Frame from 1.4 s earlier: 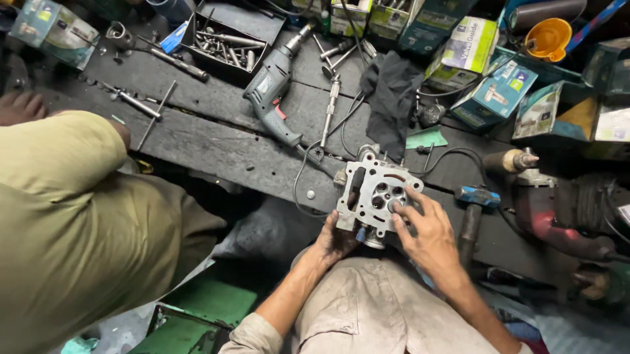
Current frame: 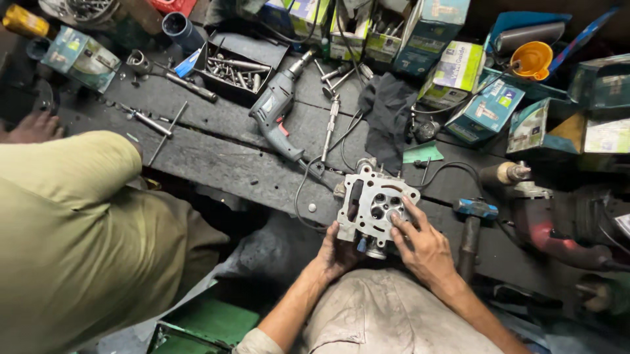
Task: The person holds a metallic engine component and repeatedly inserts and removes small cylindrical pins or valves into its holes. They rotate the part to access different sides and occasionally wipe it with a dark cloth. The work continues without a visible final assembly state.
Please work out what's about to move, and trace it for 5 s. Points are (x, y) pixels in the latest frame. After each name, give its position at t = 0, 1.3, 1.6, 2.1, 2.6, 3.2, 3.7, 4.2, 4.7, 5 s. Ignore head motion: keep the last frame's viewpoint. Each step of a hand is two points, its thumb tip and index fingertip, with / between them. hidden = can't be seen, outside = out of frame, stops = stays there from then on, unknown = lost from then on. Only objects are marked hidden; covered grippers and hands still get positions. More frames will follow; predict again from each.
left hand: (334, 223)/(356, 212) (331, 228)/(360, 217) (334, 229)/(362, 218) (339, 228)/(365, 225) (340, 230)/(366, 219) (336, 218)/(357, 219) (341, 245)/(357, 226) (362, 241)/(373, 237) (369, 239)/(379, 234) (369, 242)/(378, 235)

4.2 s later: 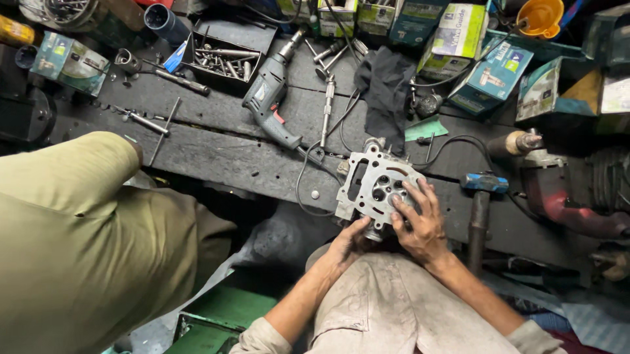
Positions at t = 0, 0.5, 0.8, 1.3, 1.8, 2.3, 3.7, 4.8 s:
right hand: (395, 214)/(395, 198) (397, 212)/(400, 196) (399, 211)/(401, 200) (399, 212)/(400, 200) (399, 214)/(398, 197) (397, 213)/(397, 196) (401, 211)/(398, 192) (388, 198)/(370, 181)

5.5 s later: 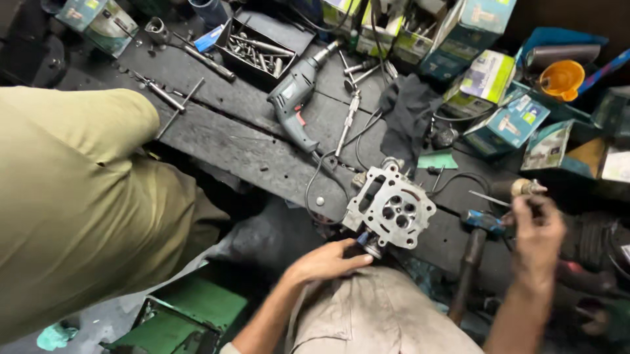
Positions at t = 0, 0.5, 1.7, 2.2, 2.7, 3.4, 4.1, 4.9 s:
dark cloth rag: (408, 118) (421, 105) (430, 143) (412, 94) (379, 121) stops
thin steel engine valve: (495, 201) (476, 205) (438, 170) (467, 232) (458, 212) (431, 194) (412, 206) (412, 206)
left hand: (369, 260)/(365, 250) (436, 139)/(413, 132) (427, 145)/(433, 145) (401, 83)/(407, 75) (331, 163)/(329, 152) (372, 240)/(372, 229) (356, 226)/(374, 217) (370, 231)/(377, 224)
right hand: (518, 202)/(519, 201) (477, 238)/(475, 230) (436, 171)/(433, 177) (495, 247)/(484, 248) (473, 207)/(479, 183) (428, 194)/(441, 192) (410, 220)/(417, 204) (410, 217)/(414, 205)

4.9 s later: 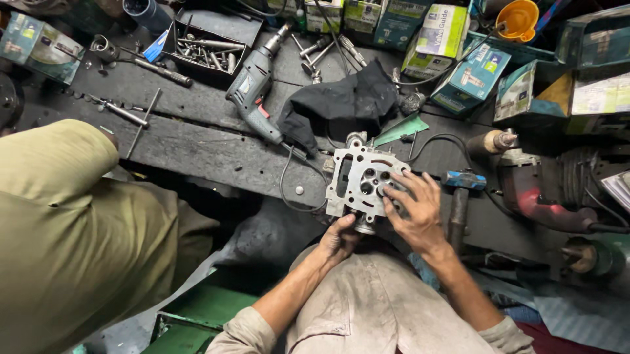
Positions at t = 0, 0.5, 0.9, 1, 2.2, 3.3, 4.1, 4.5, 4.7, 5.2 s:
silver engine cylinder head: (368, 182) (366, 184) (356, 184) (355, 182) (353, 184) (353, 186) (352, 182) (358, 179) (362, 183) (370, 186)
thin steel engine valve: (384, 189) (378, 189) hidden hidden (369, 186) (374, 196) hidden hidden hidden (402, 182)
left hand: (353, 218)/(360, 209) (354, 220)/(362, 210) (333, 199)/(348, 195) (333, 198)/(349, 196) (351, 207)/(355, 192) (351, 206)/(353, 192) (351, 205)/(352, 191) (351, 207)/(353, 194) (355, 212)/(358, 199) (368, 222)/(358, 204)
right hand: (385, 201)/(386, 188) (378, 198)/(374, 177) (366, 205)/(371, 188) (367, 210)/(366, 190) (365, 200)/(380, 192) (372, 207)/(366, 186) (366, 206)/(367, 190) (459, 136)/(466, 127) (547, 119)/(565, 118) (403, 183)/(418, 180)

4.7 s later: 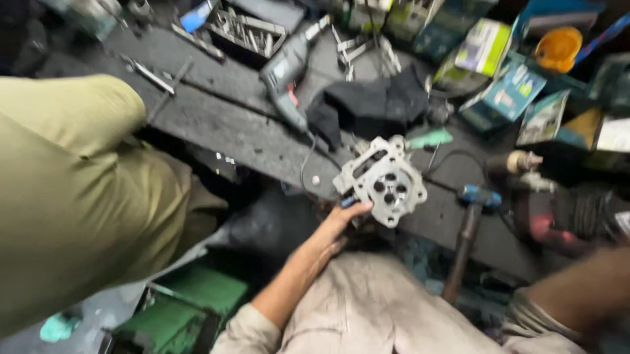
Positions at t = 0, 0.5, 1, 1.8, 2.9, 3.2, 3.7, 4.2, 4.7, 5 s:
thin steel engine valve: hidden (420, 189) (412, 195) (404, 200) (400, 195) (399, 198) (398, 194) (400, 191) (528, 164) (475, 170)
left hand: (370, 211)/(372, 199) (378, 224)/(368, 206) (378, 225)/(370, 208) (377, 223)/(368, 206) (377, 221)/(370, 204) (375, 219)/(371, 204) (376, 213)/(373, 199) (373, 210)/(367, 192) (373, 209)/(372, 199) (366, 225)/(366, 212)
right hand: (578, 147)/(597, 149) (421, 190)/(436, 190) (407, 202)/(418, 197) (407, 213)/(405, 200) (400, 206)/(403, 194) (395, 197)/(405, 195) (394, 201)/(399, 194) (403, 197)/(405, 189) (431, 164)/(434, 143) (611, 128)/outside

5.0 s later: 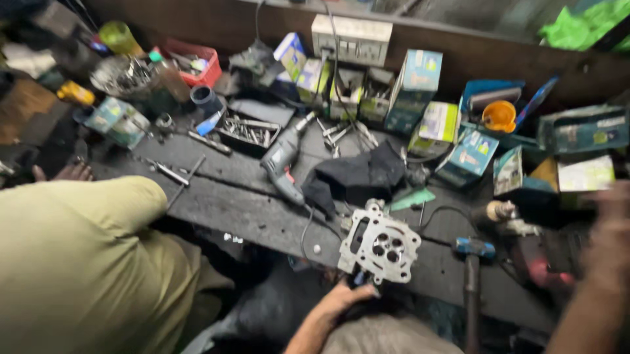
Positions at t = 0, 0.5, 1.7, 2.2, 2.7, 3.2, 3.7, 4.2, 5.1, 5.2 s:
silver engine cylinder head: (380, 246) (376, 246) (372, 239) (370, 237) (372, 239) (370, 238) (376, 243) (373, 242) (375, 247) (375, 247)
thin steel engine valve: (454, 224) (390, 238) (378, 246) (376, 244) (379, 243) (376, 245) (385, 236) (393, 229) (388, 232) (393, 231)
left hand: (369, 288)/(369, 275) (345, 276)/(351, 257) (347, 270)/(352, 248) (350, 269)/(352, 246) (350, 271)/(355, 251) (348, 271)/(351, 248) (348, 268)/(351, 248) (348, 267)/(351, 247) (337, 295)/(341, 287) (340, 294)/(342, 282)
right hand: (552, 178)/(568, 179) (389, 237)/(400, 230) (375, 261)/(377, 247) (376, 257)/(377, 246) (378, 257)/(386, 246) (376, 254)/(384, 245) (410, 214)/(416, 196) (391, 229)/(403, 226) (384, 230)/(391, 227) (388, 230)/(393, 226)

